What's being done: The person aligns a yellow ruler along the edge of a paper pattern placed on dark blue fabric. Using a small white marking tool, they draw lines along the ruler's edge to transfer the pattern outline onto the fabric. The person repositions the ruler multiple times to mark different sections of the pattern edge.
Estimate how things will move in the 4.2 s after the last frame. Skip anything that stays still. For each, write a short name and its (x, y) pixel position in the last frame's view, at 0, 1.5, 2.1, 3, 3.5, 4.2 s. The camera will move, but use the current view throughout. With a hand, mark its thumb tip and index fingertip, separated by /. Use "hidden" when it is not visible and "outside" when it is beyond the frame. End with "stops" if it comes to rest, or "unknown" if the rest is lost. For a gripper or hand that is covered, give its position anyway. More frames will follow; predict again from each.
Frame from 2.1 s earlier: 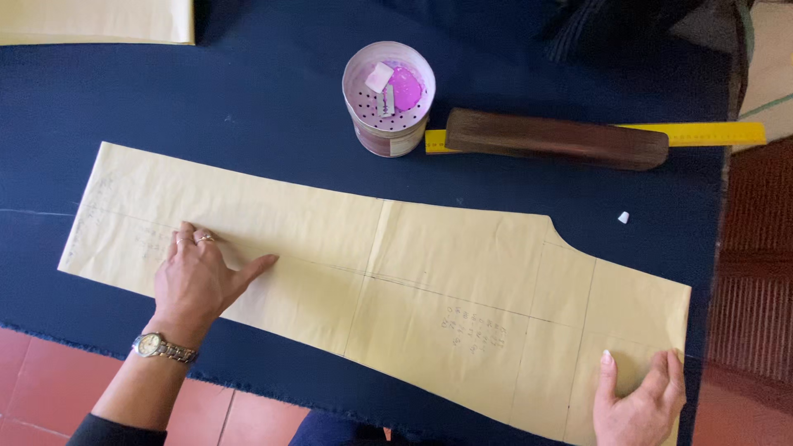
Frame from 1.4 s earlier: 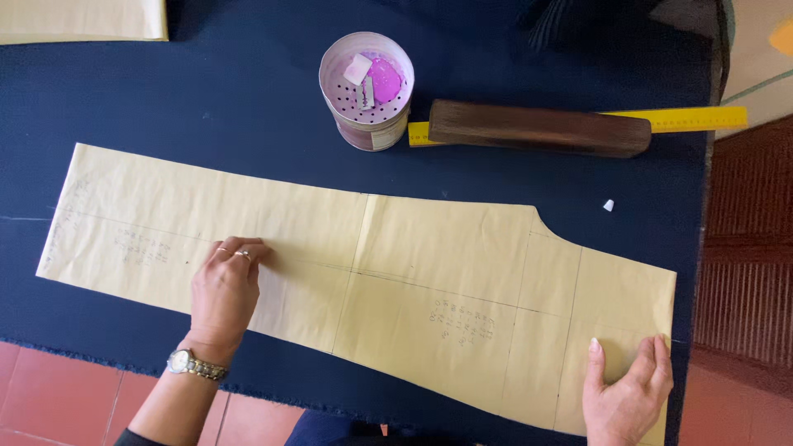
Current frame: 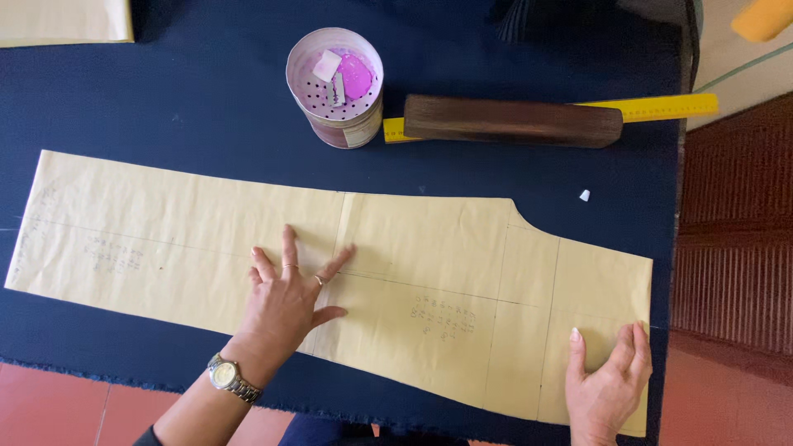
yellow ruler: (582, 105) (582, 105) (582, 105) (582, 105) (582, 105) (561, 118)
long dark wooden block: (512, 121) (453, 208) (406, 232) (414, 226) (407, 228) (407, 228)
left hand: (347, 314)/(350, 247) (344, 330)/(354, 249) (348, 329)/(354, 248) (362, 320)/(374, 250) (547, 336)/(563, 311) (525, 137)/(523, 106)
right hand: (578, 334)/(628, 327) (440, 234)/(452, 187) (396, 255)/(405, 210) (508, 254)/(528, 219) (647, 332)/(663, 314) (689, 365)/(684, 348)

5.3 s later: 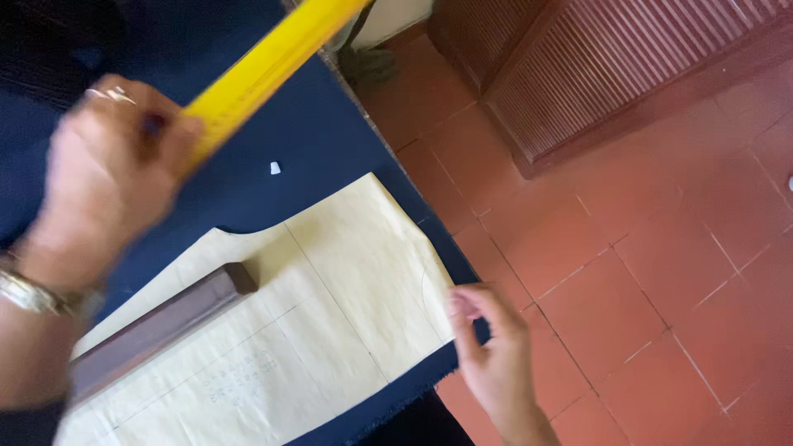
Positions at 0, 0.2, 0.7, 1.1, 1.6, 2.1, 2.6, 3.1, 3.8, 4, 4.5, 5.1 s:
yellow ruler: (258, 77) (349, 179) (385, 276) (422, 287) stops
left hand: (196, 131)/(179, 135) (364, 262)/(356, 257) (380, 255)/(352, 209) (405, 260)/(378, 208) (411, 236)/(417, 225) (411, 233)/(415, 231) (417, 231)/(420, 215) (411, 264)/(406, 223) (421, 269)/(410, 224) stops
right hand: (451, 307)/(447, 293) (379, 367)/(403, 303) (444, 387)/(464, 354) (485, 346)/(495, 334) (442, 274)/(452, 261) (420, 253)/(425, 228) (457, 291)/(459, 285) (452, 291)/(464, 298) (374, 182)/(368, 165) (375, 184)/(373, 178) (378, 179)/(371, 173) (465, 373)/(484, 346)

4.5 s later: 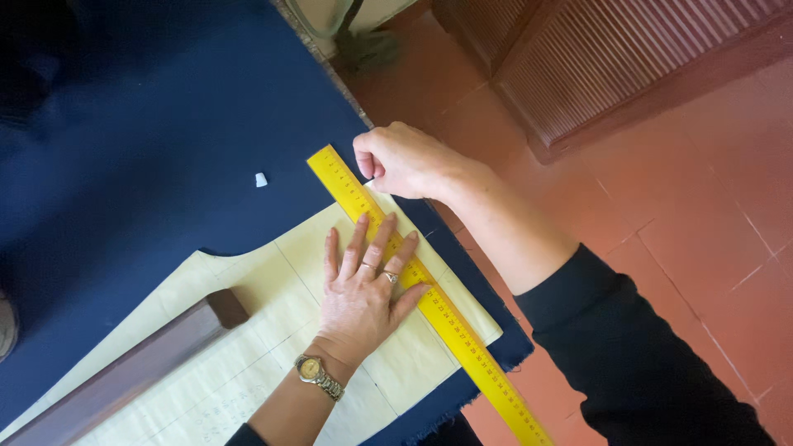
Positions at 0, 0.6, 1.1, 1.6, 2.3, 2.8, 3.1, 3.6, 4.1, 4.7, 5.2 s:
yellow ruler: (437, 306) (435, 304) (447, 306) (454, 300) stops
left hand: (430, 287)/(419, 235) (427, 290)/(419, 234) (427, 286)/(410, 227) (429, 288)/(406, 225) (431, 289)/(409, 226) (431, 288)/(408, 227) (430, 288)/(407, 226) (426, 286)/(407, 226) (426, 288)/(405, 228) (424, 286)/(404, 225) (419, 289)/(400, 231)
right hand: (377, 187)/(369, 180) (483, 404)/(505, 374) (501, 423)/(512, 374) (504, 411)/(518, 370) (480, 292)/(467, 260) (393, 189)/(394, 179) (385, 192)/(377, 175) (376, 173)/(371, 173) (369, 172)/(369, 174) (385, 174)/(375, 181) (267, 178)/(264, 171)

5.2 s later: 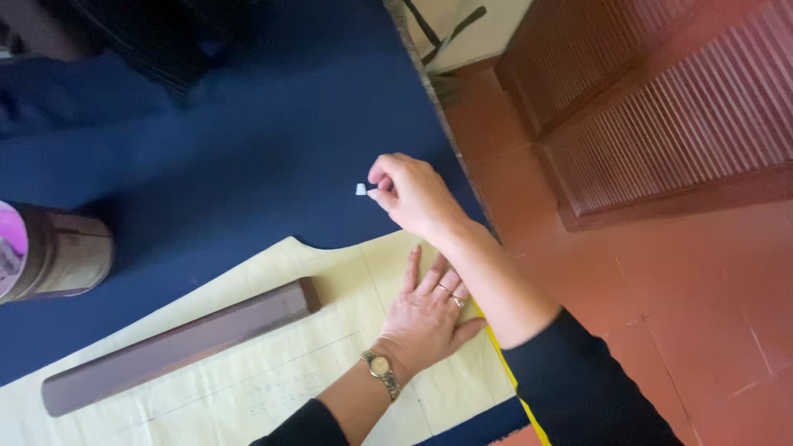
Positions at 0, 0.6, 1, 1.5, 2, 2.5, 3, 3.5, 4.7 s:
small white tailor's chalk: (361, 190) (402, 175) (533, 231) (506, 242) (476, 219) (467, 218) (465, 215) (467, 199) (486, 247)
left hand: (486, 322)/(478, 266) (485, 321)/(479, 262) (491, 323)/(485, 263) (482, 299)/(480, 263) (477, 308)/(472, 246) (476, 307)/(470, 240) (475, 308)/(469, 241) (474, 307)/(469, 242) (479, 306)/(475, 247)
right hand: (374, 192)/(376, 185) (401, 174)/(413, 172) (532, 231)/(529, 219) (509, 244)/(509, 240) (478, 223)/(480, 221) (474, 221)/(473, 220) (472, 220)/(469, 218) (476, 203)/(470, 205) (490, 248)/(489, 250)

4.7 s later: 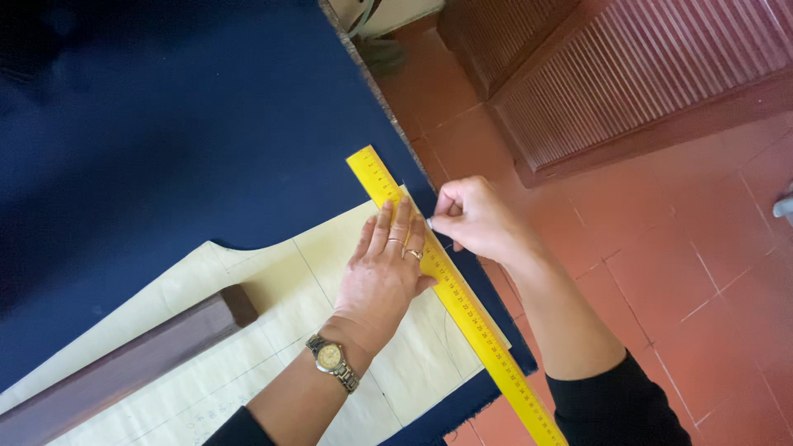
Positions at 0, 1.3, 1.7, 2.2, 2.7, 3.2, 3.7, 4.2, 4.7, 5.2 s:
small white tailor's chalk: (429, 223) (440, 235) (453, 245) (451, 250) (484, 284) (470, 273) (463, 270) (499, 307) (492, 280) (475, 283)
left hand: (433, 286)/(420, 224) (434, 281)/(433, 245) (431, 284)/(436, 261) (448, 302)/(448, 273) (452, 302)/(452, 287) (451, 356)/(475, 316) (447, 371)/(484, 326) (456, 374)/(483, 326) (461, 364)/(490, 324) (453, 353)/(484, 319)
right hand: (433, 224)/(432, 226) (442, 238)/(445, 237) (456, 247)/(454, 247) (452, 252)/(457, 250) (487, 291)/(488, 289) (468, 276)/(475, 278) (462, 273)/(469, 274) (509, 313)/(506, 316) (494, 286)/(493, 281) (481, 282)/(479, 280)

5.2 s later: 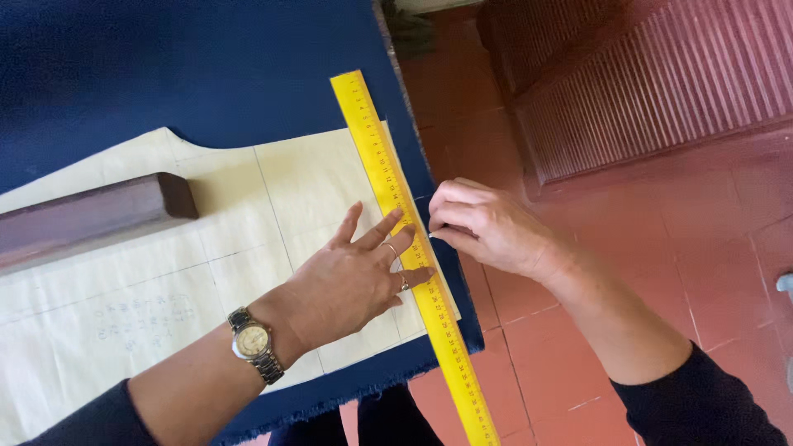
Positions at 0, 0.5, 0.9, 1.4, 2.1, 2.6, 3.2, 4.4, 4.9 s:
small white tailor's chalk: (431, 234) (426, 235) (463, 244) (439, 242) (430, 244) (432, 252) (444, 266) (456, 293) (456, 293)
left hand: (390, 304)/(431, 275) (389, 302)/(431, 277) (370, 299)/(431, 277) (390, 297)/(433, 276) (393, 321)/(432, 288) (400, 324)/(434, 289) (400, 333)/(436, 293) (405, 358)/(450, 310) (410, 360)/(451, 315)
right hand: (438, 235)/(436, 232) (431, 236)/(436, 235) (466, 246)/(473, 245) (444, 241)/(444, 247) (433, 244)/(437, 250) (438, 254)/(440, 259) (450, 268)/(454, 272) (462, 296)/(463, 301) (458, 297)/(461, 300)

